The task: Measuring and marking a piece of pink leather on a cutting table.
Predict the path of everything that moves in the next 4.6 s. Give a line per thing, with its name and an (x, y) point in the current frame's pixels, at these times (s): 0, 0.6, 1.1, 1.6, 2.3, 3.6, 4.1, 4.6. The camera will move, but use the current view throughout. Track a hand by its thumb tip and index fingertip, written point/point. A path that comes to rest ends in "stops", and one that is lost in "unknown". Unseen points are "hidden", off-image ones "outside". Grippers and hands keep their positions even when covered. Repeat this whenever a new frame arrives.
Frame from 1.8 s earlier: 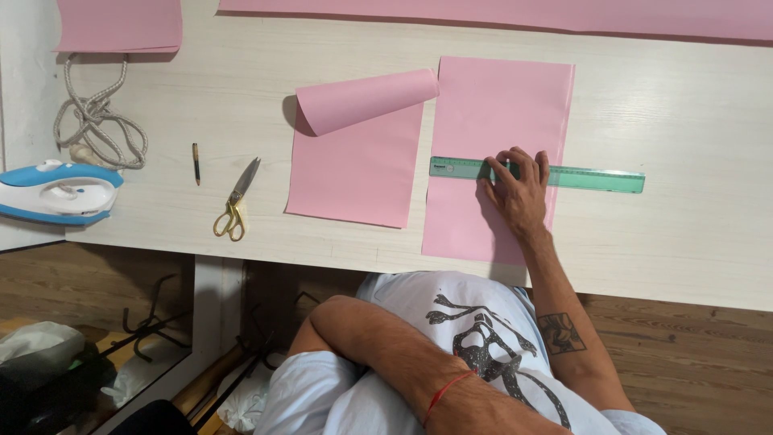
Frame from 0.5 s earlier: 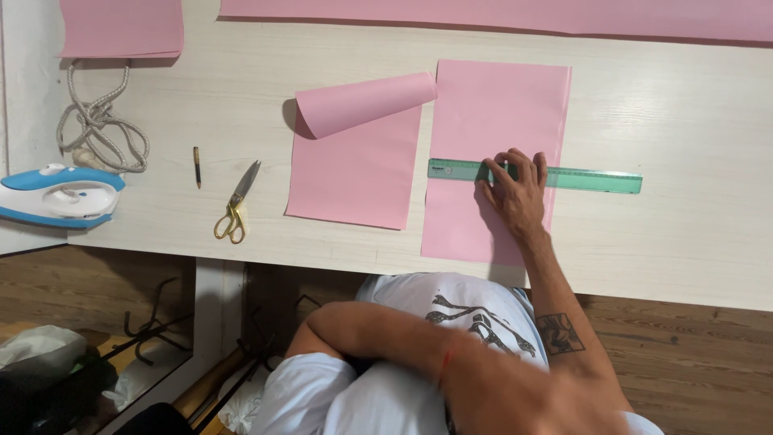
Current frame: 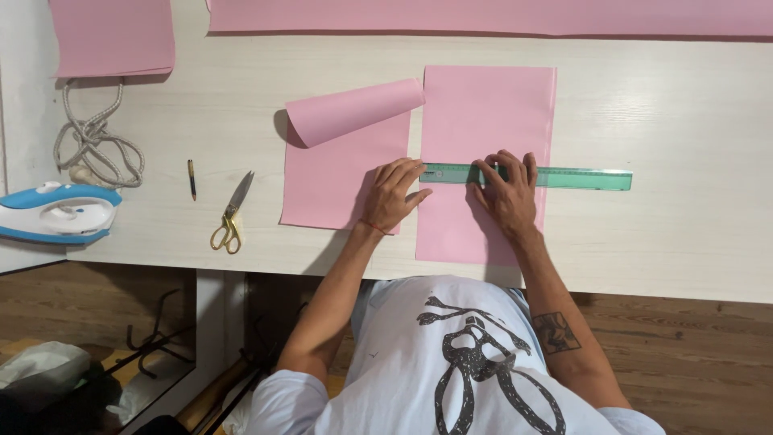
black and gold pen: (192, 179) (192, 179) (192, 179) (192, 179) (192, 179) (192, 179) (196, 177) (361, 198)
left hand: (429, 191)/(423, 167) (426, 189)/(422, 162) (425, 190)/(421, 163) (426, 192)/(419, 165) (402, 183)/(393, 160) (245, 210)/(234, 200) (212, 180)/(199, 177) (359, 198)/(357, 193)
right hand: (474, 187)/(479, 164) (472, 188)/(478, 163) (472, 188)/(480, 162) (472, 189)/(480, 162) (468, 192)/(482, 163) (427, 245)/(427, 204) (420, 247)/(418, 225) (404, 239)/(403, 210)

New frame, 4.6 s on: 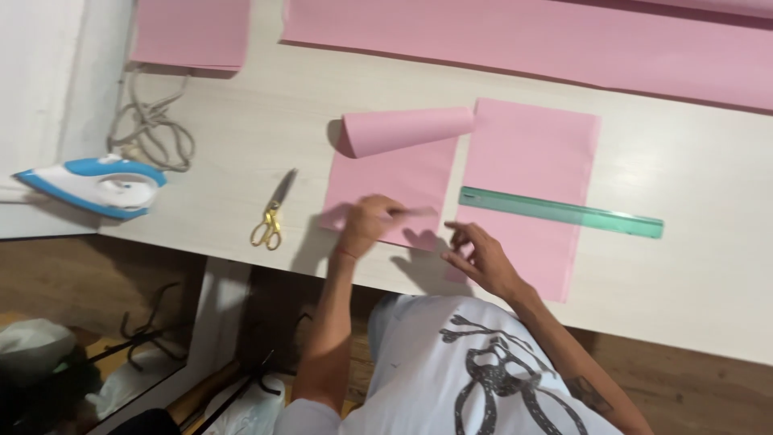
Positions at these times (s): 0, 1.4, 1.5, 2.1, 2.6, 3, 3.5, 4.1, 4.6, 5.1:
green transparent ruler: (559, 211) (559, 211) (559, 211) (559, 211) (583, 233) (581, 231) (580, 230) (577, 231) (576, 229) (567, 228)
black and gold pen: (411, 213) (571, 278) (571, 277) (551, 283) (531, 277) (525, 275) (528, 268) (519, 269) (518, 259) (654, 238)
left hand: (402, 214)/(398, 209) (508, 240)/(495, 229) (484, 228)/(472, 205) (467, 226)/(460, 203) (469, 231)/(470, 203) (468, 227)/(470, 203) (471, 227)/(470, 203) (468, 229)/(470, 203) (467, 221)/(469, 205) (466, 221)/(469, 205)
right hand: (445, 257)/(445, 230) (541, 271)/(534, 273) (546, 269)/(536, 270) (530, 276)/(520, 276) (516, 272)/(508, 273) (511, 271)/(503, 272) (513, 269)/(510, 243) (507, 270)/(500, 251) (510, 261)/(505, 252) (624, 234)/(648, 230)

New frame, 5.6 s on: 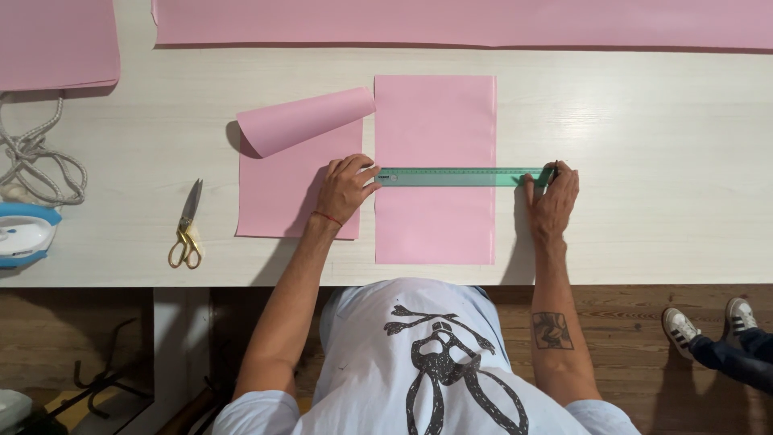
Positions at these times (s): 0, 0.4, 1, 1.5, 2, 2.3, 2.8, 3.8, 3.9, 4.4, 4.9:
black and gold pen: (552, 174) (553, 175) (493, 180) (476, 192) stops
right hand: (525, 177)/(556, 163) (524, 178)/(554, 166) (495, 189)/(496, 183) (474, 193)/(479, 185) (467, 198)/(475, 184) stops

